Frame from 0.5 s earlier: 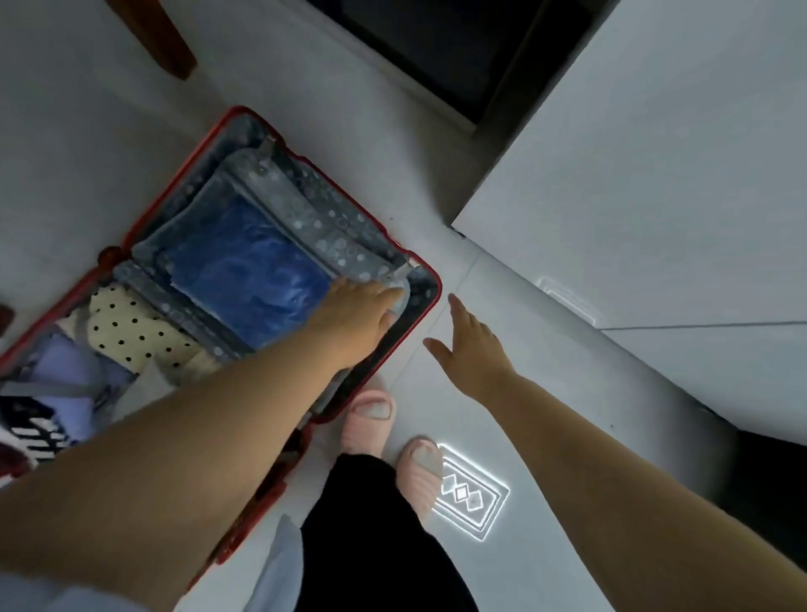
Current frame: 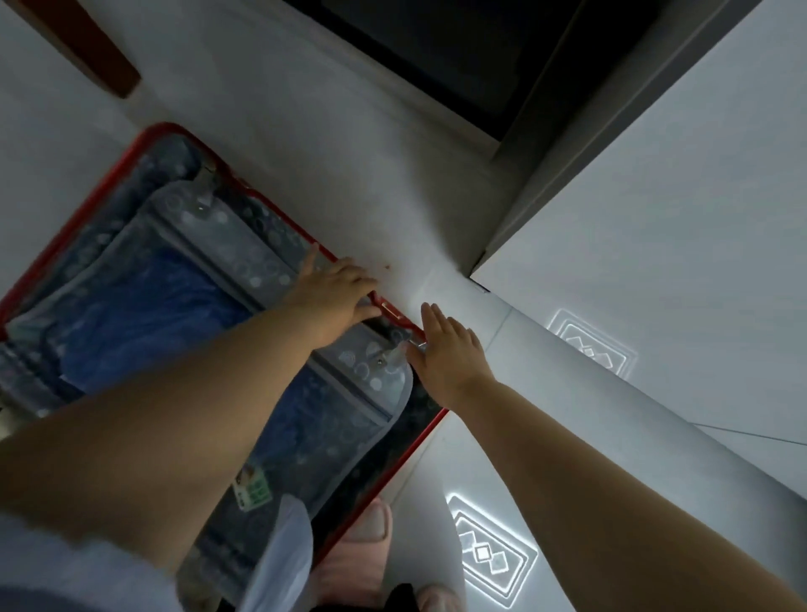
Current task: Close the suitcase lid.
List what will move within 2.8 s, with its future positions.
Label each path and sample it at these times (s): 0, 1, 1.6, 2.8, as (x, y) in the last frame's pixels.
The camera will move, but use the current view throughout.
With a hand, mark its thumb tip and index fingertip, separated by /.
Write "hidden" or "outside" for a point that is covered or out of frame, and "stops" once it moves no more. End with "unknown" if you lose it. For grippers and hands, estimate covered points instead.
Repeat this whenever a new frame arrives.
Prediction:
red suitcase lid: (221, 338) outside hidden outside
left hand: (382, 306)/(382, 270) outside unknown
right hand: (404, 338)/(421, 302) outside unknown

